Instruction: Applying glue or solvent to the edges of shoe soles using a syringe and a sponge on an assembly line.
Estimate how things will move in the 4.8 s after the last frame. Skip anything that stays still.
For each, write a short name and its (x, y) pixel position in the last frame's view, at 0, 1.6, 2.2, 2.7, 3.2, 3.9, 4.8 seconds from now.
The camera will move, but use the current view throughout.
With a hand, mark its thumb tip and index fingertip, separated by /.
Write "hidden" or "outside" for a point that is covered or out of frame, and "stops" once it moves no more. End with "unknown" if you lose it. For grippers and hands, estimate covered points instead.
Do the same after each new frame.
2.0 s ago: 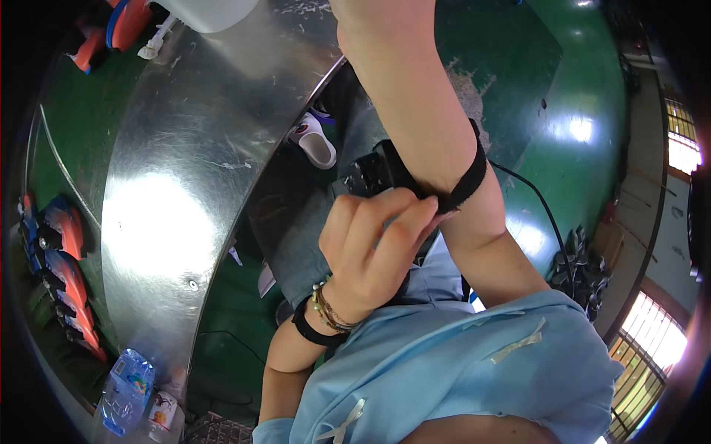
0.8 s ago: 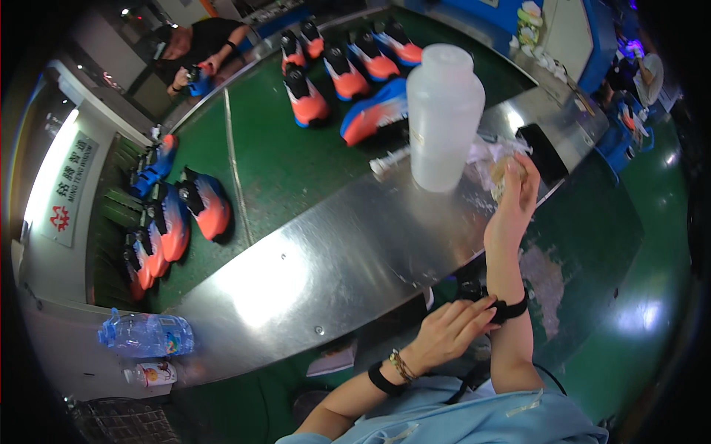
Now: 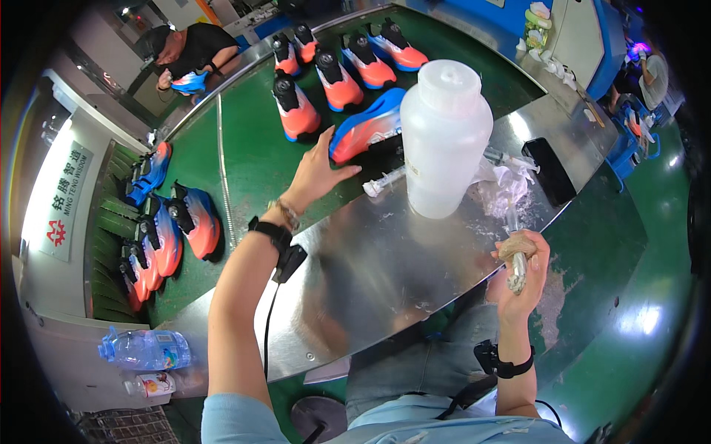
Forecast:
clear syringe with yellow tip: (512, 222) (561, 177) hidden hidden hidden hidden (449, 318)
tan sponge: (515, 246) (561, 200) hidden hidden hidden (550, 164) (524, 342)
coral and blue sneaker: (368, 128) (323, 332) (329, 285) (306, 287) (331, 267) (325, 308) (339, 335)
syringe with white wrapped plunger: (384, 182) hidden hidden (480, 94) hidden hidden hidden
left hand: (355, 164)/(335, 129) (285, 298)/(261, 259) (256, 274)/(253, 250) (260, 273)/(259, 252) (306, 209)/(304, 204) (321, 260)/(253, 199) (333, 302)/(307, 257)
right hand: (538, 258)/(528, 233) (558, 211)/(546, 199) (456, 107)/(466, 98) (470, 103)/(482, 100) (495, 110)/(505, 97) (534, 164)/(535, 141) (634, 315)/(538, 380)

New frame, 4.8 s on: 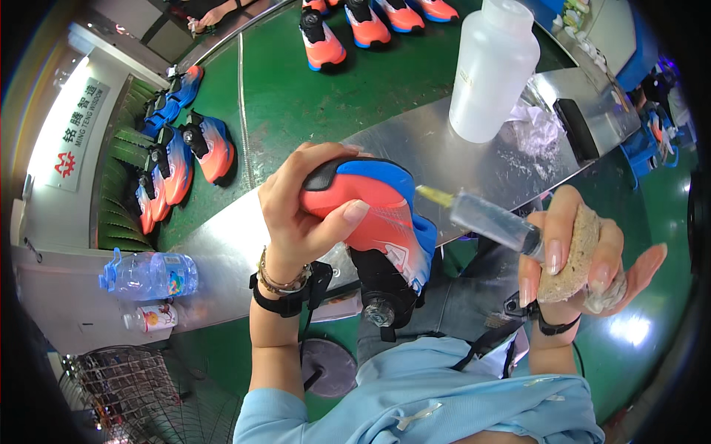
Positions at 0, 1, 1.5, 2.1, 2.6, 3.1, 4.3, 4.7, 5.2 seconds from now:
clear syringe with yellow tip: (494, 222) (474, 186) (465, 196) (456, 233) (464, 236) (452, 212) (491, 281) (515, 261) (502, 249)
tan sponge: (571, 255) (544, 211) (512, 222) (491, 252) (492, 257) (474, 234) (531, 313) (543, 299) (514, 302)
coral and blue sneaker: (375, 228) (430, 156) (415, 161) (379, 184) (343, 204) (334, 213) (404, 235) (444, 210) (455, 180)
left hand: (365, 201)/(341, 150) (395, 186)/(372, 128) (360, 144)/(347, 111) (312, 108)/(318, 99) (272, 123)/(285, 125) (253, 210)/(267, 215) (415, 283)/(430, 246) (452, 241)/(466, 208) (455, 196)/(466, 194)
right hand: (666, 249)/(596, 288) (635, 195)/(567, 285) (581, 219)/(509, 266) (533, 241)/(486, 281) (526, 257)/(487, 285) (505, 231)/(465, 259) (587, 303)/(528, 357) (580, 316)/(530, 341) (520, 339)/(493, 322)

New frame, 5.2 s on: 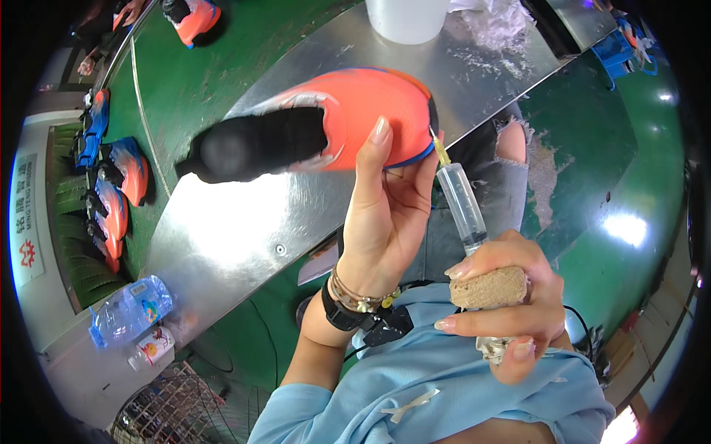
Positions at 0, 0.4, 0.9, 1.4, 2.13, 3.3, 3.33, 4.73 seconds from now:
clear syringe with yellow tip: (461, 203) (457, 212) (528, 155) (445, 102) hidden (296, 93) (294, 94) (228, 75)
tan sponge: (489, 289) (479, 288) (537, 217) (461, 156) (307, 160) (289, 147) (288, 146) (223, 109)
coral and blue sneaker: (317, 124) (312, 126) (135, 128) (136, 145) stops
left hand: (373, 129)/(397, 120) (368, 127)/(388, 119) (131, 153)/(143, 149) (221, 64)/(220, 42) (367, 23)/(383, 16) (297, 41)/(297, 36) (296, 42)/(296, 37) (270, 49)/(271, 46)
right hand: (498, 349)/(457, 322) (482, 342)/(446, 316) (541, 265)/(509, 237) (440, 225)/(434, 180) (278, 235)/(270, 188) (246, 221)/(264, 172) (246, 221)/(264, 173) (187, 165)/(216, 140)

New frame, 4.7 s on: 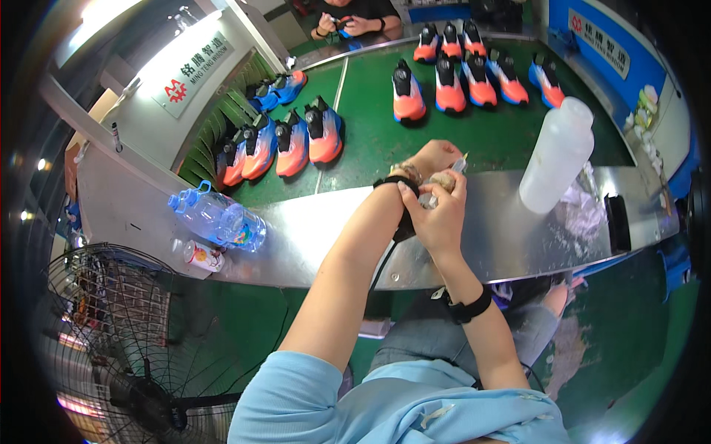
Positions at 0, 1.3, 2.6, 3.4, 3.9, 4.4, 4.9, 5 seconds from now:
clear syringe with yellow tip: (457, 169) (428, 172) (428, 169) (416, 178) (420, 187) (462, 183) (473, 192) (472, 190)
tan sponge: (442, 182) (419, 182) (421, 190) (416, 213) (420, 230) (447, 231) (470, 218) (469, 217)
left hand: (459, 162)/(459, 160) (409, 164)/(413, 164) (415, 158)/(416, 159) (420, 154)/(420, 153) (443, 150)/(440, 145) (380, 104)/(381, 98) (285, 101)/(274, 96) (327, 93)/(321, 83)
right hand: (405, 189)/(423, 192) (387, 197)/(404, 197) (388, 215)/(406, 208) (390, 241)/(401, 221) (393, 256)/(397, 229) (404, 251)/(417, 228) (438, 250)/(448, 223) (436, 252)/(444, 223)

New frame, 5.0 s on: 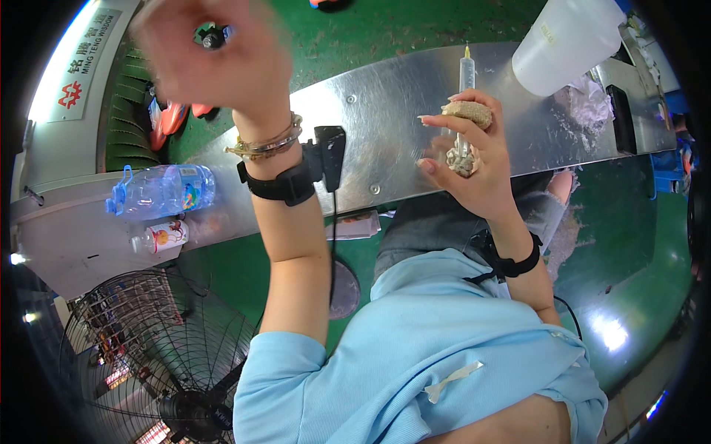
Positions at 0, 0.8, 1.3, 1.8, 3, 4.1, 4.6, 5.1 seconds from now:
clear syringe with yellow tip: (467, 75) (590, 142) (604, 147) (590, 160) (569, 136) (475, 125) (478, 139) (462, 115)
tan sponge: (467, 113) (583, 168) (593, 165) (590, 153) (634, 197) (516, 154) (508, 165) (481, 143)
coral and blue sneaker: hidden outside (331, 9) (337, 192) (458, 100) (388, 80) (355, 97) (349, 111)
left hand: outside outside/(298, 8) (312, 30)/(320, 31) (290, 243)/(292, 229) (507, 108)/(468, 21) (359, 5)/outside (317, 2)/outside (277, 79)/(276, 72)
right hand: (427, 163)/(432, 125) (582, 195)/(586, 162) (593, 184)/(596, 156) (601, 166)/(595, 144) (684, 222)/(649, 262) (563, 150)/(519, 197) (549, 163)/(507, 200) (512, 146)/(483, 182)

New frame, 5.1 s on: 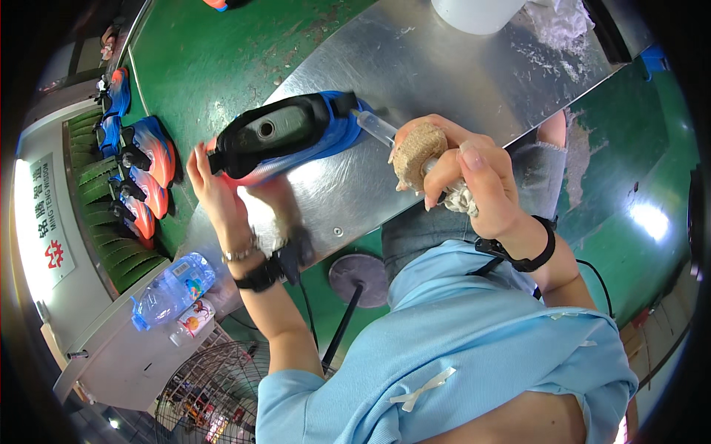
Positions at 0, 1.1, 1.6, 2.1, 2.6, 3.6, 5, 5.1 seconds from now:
clear syringe with yellow tip: (378, 128) (442, 216) (506, 202) (505, 178) (484, 189) (559, 97) (579, 98) (587, 111)
tan sponge: (419, 153) (505, 246) (556, 277) (541, 251) (504, 259) (564, 74) (596, 129) (603, 147)
coral and blue sneaker: (287, 139) (342, 158) (365, 117) (365, 84) (350, 80) (172, 138) stops
coral and blue sneaker: outside outside outside outside outside outside (310, 267) (316, 278)
left hand: (199, 154)/(198, 143) (356, 241)/(390, 191) (412, 166)/(439, 105) (432, 101)/(437, 77) (416, 92)/(441, 93) (190, 91)/(210, 77) (254, 233)/(220, 209) (260, 224)/(222, 195)
right hand: (463, 146)/(440, 201) (606, 235)/(512, 306) (637, 325)/(534, 346) (601, 324)/(511, 301) (518, 305)/(484, 283) (551, 86)/(550, 92) (617, 150)/(582, 146) (630, 179)/(586, 170)

